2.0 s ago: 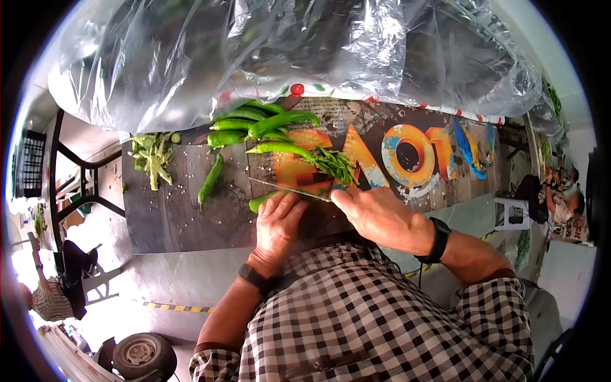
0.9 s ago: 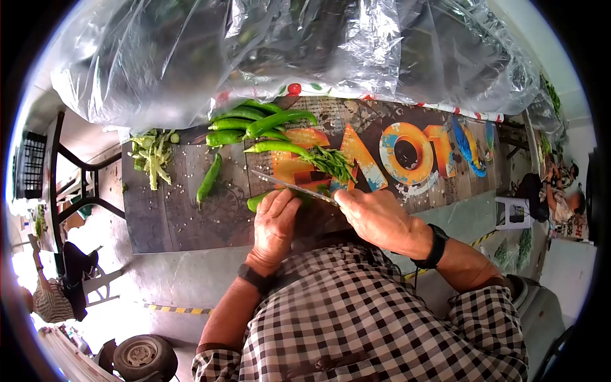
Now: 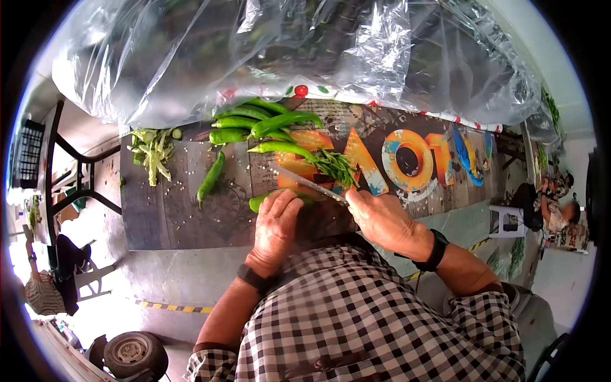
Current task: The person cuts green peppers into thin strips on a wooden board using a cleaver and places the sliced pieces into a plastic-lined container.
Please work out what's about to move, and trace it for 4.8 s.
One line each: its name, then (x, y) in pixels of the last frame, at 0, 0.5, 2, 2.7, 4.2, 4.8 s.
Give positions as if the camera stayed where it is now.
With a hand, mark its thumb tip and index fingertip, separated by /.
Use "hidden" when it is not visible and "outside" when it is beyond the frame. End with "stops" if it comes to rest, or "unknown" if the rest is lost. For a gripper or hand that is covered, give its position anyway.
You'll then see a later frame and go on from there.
steel cleaver: (309, 183) (302, 188) (298, 190) (263, 177) (266, 180) (310, 176)
right hand: (355, 211)/(354, 202) (347, 217)/(348, 207) (346, 219)/(347, 210) (317, 207)/(316, 198) (321, 210)/(318, 198) (353, 207)/(355, 201)

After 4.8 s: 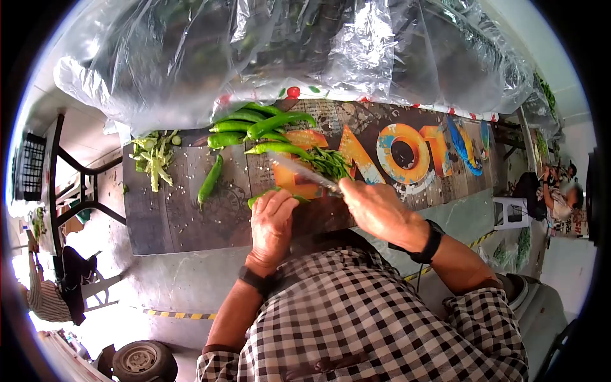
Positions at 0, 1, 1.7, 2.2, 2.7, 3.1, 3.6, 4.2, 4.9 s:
steel cleaver: (305, 173) (298, 173) (298, 185) (263, 170) (303, 177) (291, 183) (258, 172) (300, 176) (295, 177)
green pepper piece: (273, 198) (286, 190) (282, 191) (278, 186) (287, 191) (282, 192) (285, 191) (289, 190) (282, 189)
left hand: (289, 212)/(295, 202) (288, 205)/(293, 194) (288, 205)/(291, 193) (287, 201)/(291, 189) (285, 204)/(290, 192) stops
right hand: (350, 201)/(350, 195) (344, 207)/(344, 194) (345, 214)/(345, 204) (312, 200)/(312, 189) (345, 210)/(348, 201) (340, 212)/(340, 203) (308, 204)/(307, 192) (344, 210)/(345, 199) (340, 209)/(340, 199)

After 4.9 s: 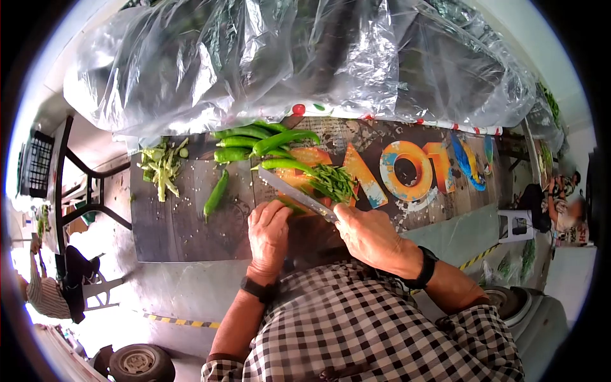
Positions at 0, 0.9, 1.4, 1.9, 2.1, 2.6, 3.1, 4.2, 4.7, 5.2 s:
steel cleaver: (298, 195) (289, 202) (262, 189) (300, 195) (296, 200) (287, 201) (281, 194) (279, 204) (272, 195) (306, 193)
right hand: (341, 226)/(341, 217) (336, 231)/(334, 221) (311, 217)/(306, 204) (341, 230)/(342, 215) (337, 233)/(339, 219) (332, 229)/(330, 217) (327, 222)/(326, 212) (329, 225)/(326, 218) (322, 219)/(319, 212) (347, 229)/(345, 211)

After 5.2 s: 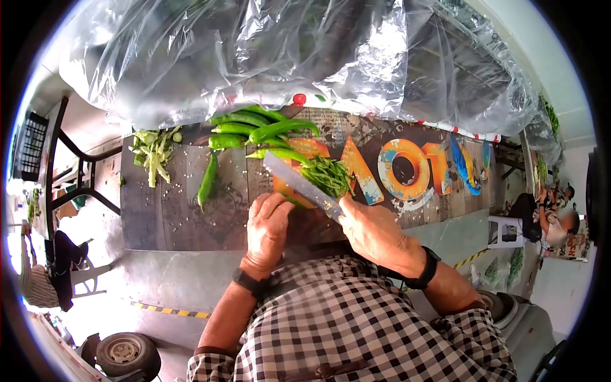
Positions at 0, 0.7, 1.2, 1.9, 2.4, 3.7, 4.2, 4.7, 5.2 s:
steel cleaver: (303, 185) (283, 188) (270, 178) (290, 191) (277, 187) (284, 191) (262, 182) (290, 175) (281, 190)
right hand: (342, 224)/(342, 207) (329, 223)/(329, 213) (317, 213)/(318, 205) (334, 225)/(335, 213) (328, 227)/(326, 213) (331, 226)/(330, 214) (310, 216)/(311, 206) (331, 213)/(333, 204) (325, 226)/(327, 215)

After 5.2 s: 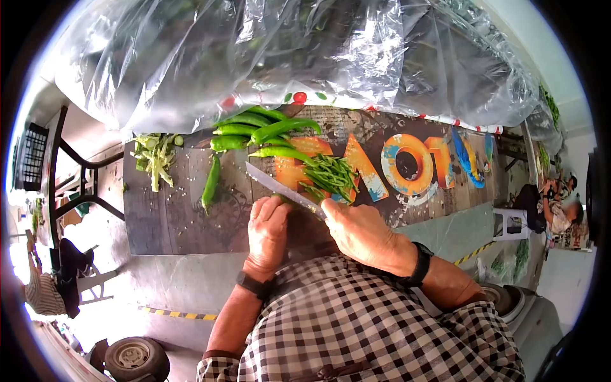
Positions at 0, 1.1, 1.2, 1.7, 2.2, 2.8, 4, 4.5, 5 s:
steel cleaver: (284, 190) (261, 178) (276, 181) (286, 190) (277, 187) (283, 184) (248, 174) (294, 176) (287, 187)
right hand: (330, 224)/(332, 213) (311, 212)/(309, 201) (323, 217)/(324, 207) (329, 226)/(332, 212) (329, 221)/(329, 210) (329, 215)/(330, 207) (297, 204)/(298, 194) (334, 213)/(334, 200) (326, 222)/(331, 209)

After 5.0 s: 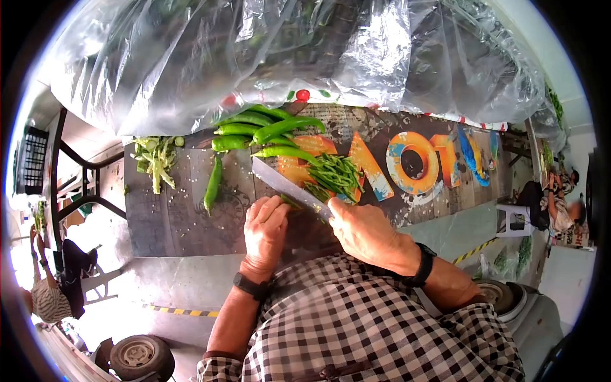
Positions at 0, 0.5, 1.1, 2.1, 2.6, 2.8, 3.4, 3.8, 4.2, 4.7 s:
steel cleaver: (291, 188) (287, 189) (257, 176) (317, 192) (355, 169) (371, 169) (358, 185) (393, 161) (348, 192) (340, 185)
long light green pepper: (285, 151) (285, 151) (285, 151) (285, 151) (285, 151) (285, 151) (252, 148) (207, 151) (208, 166) (271, 178)
pile of green pepper strips: (335, 175) (335, 175) (335, 175) (335, 175) (360, 159) (344, 162) (355, 159) (357, 157) (354, 153) (354, 153)
left hand: (282, 217)/(287, 205) (282, 216)/(288, 206) (283, 214)/(288, 206) (234, 199)/(236, 189) (216, 200)/(203, 178) (280, 186)/(279, 159) (247, 176)/(246, 147) (208, 182)/(203, 153) (214, 185)/(196, 150) (274, 208)/(286, 191)
right hand: (331, 224)/(336, 211) (330, 224)/(334, 213) (306, 209)/(306, 201) (357, 221)/(360, 212) (391, 201)/(392, 189) (402, 208)/(404, 200) (394, 211)/(395, 199) (418, 198)/(415, 191) (382, 223)/(382, 217) (374, 216)/(374, 206)

